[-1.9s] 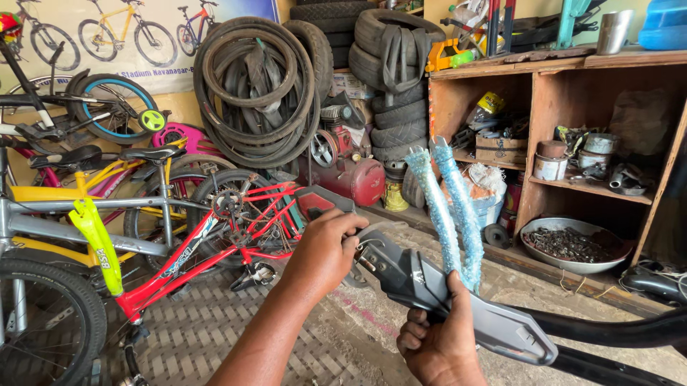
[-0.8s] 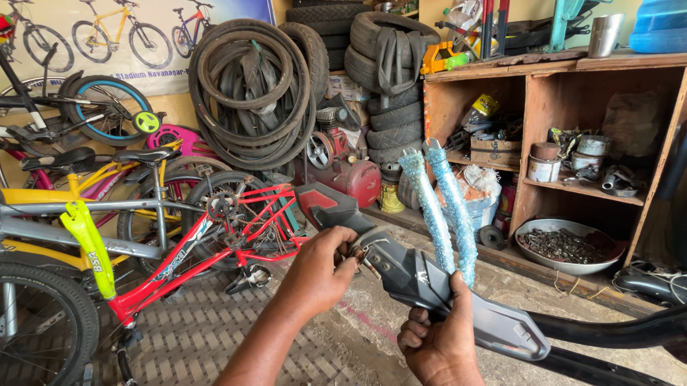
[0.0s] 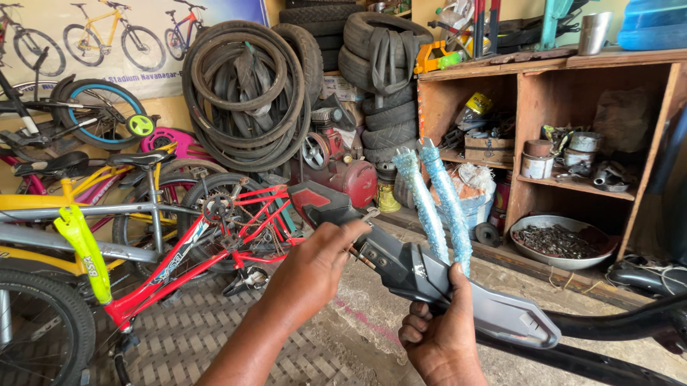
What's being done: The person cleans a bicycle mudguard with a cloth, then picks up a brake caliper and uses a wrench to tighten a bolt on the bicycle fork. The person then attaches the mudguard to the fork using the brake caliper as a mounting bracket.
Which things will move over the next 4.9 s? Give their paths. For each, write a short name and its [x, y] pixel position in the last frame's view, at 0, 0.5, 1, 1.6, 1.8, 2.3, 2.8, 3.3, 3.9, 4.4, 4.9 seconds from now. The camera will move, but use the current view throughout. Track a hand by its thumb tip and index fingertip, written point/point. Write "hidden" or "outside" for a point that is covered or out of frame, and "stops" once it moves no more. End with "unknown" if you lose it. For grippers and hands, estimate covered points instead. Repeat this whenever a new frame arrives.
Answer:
black and grey plastic mudguard: [419, 274] [431, 271] [442, 268] [445, 266] [443, 265] [446, 238] [429, 177] [405, 169] [399, 145] [448, 145] [470, 201]
metal brake caliper: [357, 231] [357, 217] [353, 218] [352, 221] [347, 223] [332, 221] [355, 208] [355, 210] [369, 196] [399, 189] [415, 227]
left hand: [346, 256]/[361, 227] [347, 250]/[358, 220] [348, 262]/[355, 232] [357, 265]/[357, 231] [356, 256]/[347, 223] [348, 238]/[331, 229] [367, 221]/[357, 213] [375, 219]/[366, 208] [383, 195]/[378, 192] [407, 194]/[401, 186] [424, 233]/[419, 227]
right hand: [462, 267]/[430, 295] [477, 261]/[449, 286] [486, 252]/[466, 279] [493, 253]/[463, 278] [492, 252]/[462, 279] [481, 221]/[464, 249] [423, 165]/[431, 183] [395, 162]/[413, 170] [398, 109]/[423, 106] [443, 130]/[456, 134] [470, 186]/[495, 189]

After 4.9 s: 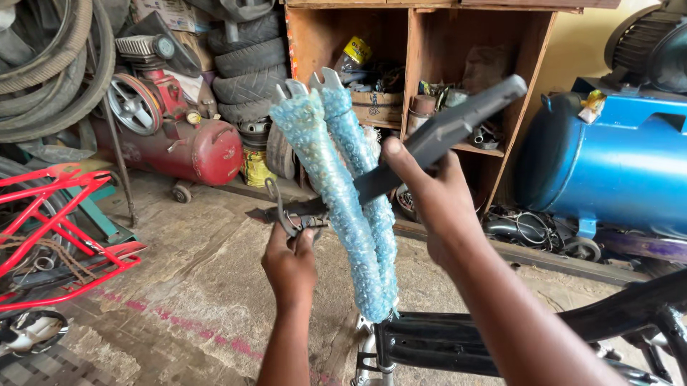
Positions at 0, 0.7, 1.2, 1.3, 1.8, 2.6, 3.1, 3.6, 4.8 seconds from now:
black and grey plastic mudguard: [386, 177] [408, 235] [401, 229] [402, 229] [398, 229] [412, 254] [401, 254] [412, 259] [440, 259]
metal brake caliper: [294, 221] [303, 253] [306, 260] [307, 261] [306, 261] [316, 268] [319, 267] [340, 274] [346, 277]
left hand: [308, 229]/[300, 219] [326, 264]/[321, 260] [327, 272]/[325, 265] [329, 272]/[326, 264] [330, 273]/[325, 264] [333, 284]/[332, 275] [326, 283]/[326, 270] [333, 289]/[330, 274] [330, 291]/[333, 273]
right hand: [391, 152]/[416, 152] [431, 228]/[444, 224] [386, 301]/[385, 289] [384, 312]/[385, 309] [414, 282]/[415, 251] [425, 246]/[432, 247] [426, 253]/[432, 253] [446, 251]/[452, 256] [480, 262]/[477, 264]

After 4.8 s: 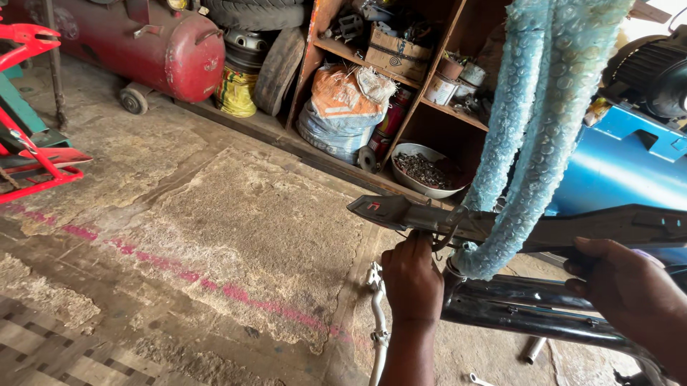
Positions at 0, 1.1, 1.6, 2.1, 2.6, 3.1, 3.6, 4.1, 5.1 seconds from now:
black and grey plastic mudguard: [526, 233] [536, 230] [534, 236] [537, 248] [528, 247] [515, 227] [503, 233] [526, 245] [511, 233]
metal brake caliper: [442, 238] [444, 235] [440, 249] [431, 263] [413, 250] [428, 229] [424, 230] [420, 231] [416, 232]
left hand: [418, 251]/[426, 232] [420, 253]/[430, 242] [436, 254]/[440, 249] [431, 260]/[427, 260] [441, 271]/[435, 263] [421, 232]/[440, 244] [413, 231]/[372, 235] [433, 237]/[427, 233] [439, 236]/[418, 230]
right hand: [581, 240]/[572, 243] [601, 220]/[579, 211] [579, 240]/[566, 248] [549, 262]/[537, 269] [525, 272]/[509, 269] [500, 256]/[479, 251] [488, 267]/[478, 260] [495, 287]/[494, 270] [499, 279]/[482, 267]

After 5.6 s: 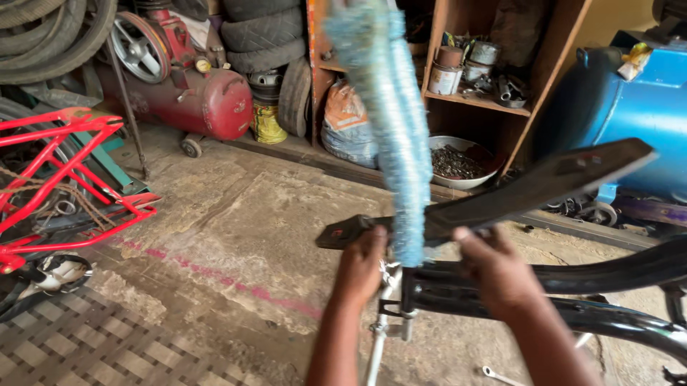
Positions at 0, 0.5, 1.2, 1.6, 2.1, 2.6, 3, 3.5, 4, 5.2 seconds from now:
black and grey plastic mudguard: [462, 218] [461, 222] [459, 227] [460, 219] [496, 207] [498, 189] [493, 186] [467, 199] [447, 216] [496, 193]
bicycle fork in blue bubble wrap: [399, 139] [399, 139] [399, 139] [412, 148] [415, 154] [408, 136] [407, 132] [395, 136] [373, 139] [415, 142]
left hand: [378, 227]/[387, 241] [383, 220]/[384, 229] [378, 222]/[384, 246] [407, 245]/[398, 250] [422, 261]/[401, 246] [414, 250]/[393, 227] [415, 246]/[396, 219] [407, 249]/[386, 229] [399, 254]/[367, 225] [418, 245]/[403, 220]
right hand: [460, 232]/[464, 233] [448, 254]/[460, 267] [415, 266]/[414, 265] [412, 279]/[408, 272] [494, 221]/[490, 195] [500, 205]/[486, 181] [495, 202]/[485, 173] [481, 204]/[471, 194] [472, 222]/[470, 209] [503, 211]/[488, 178]

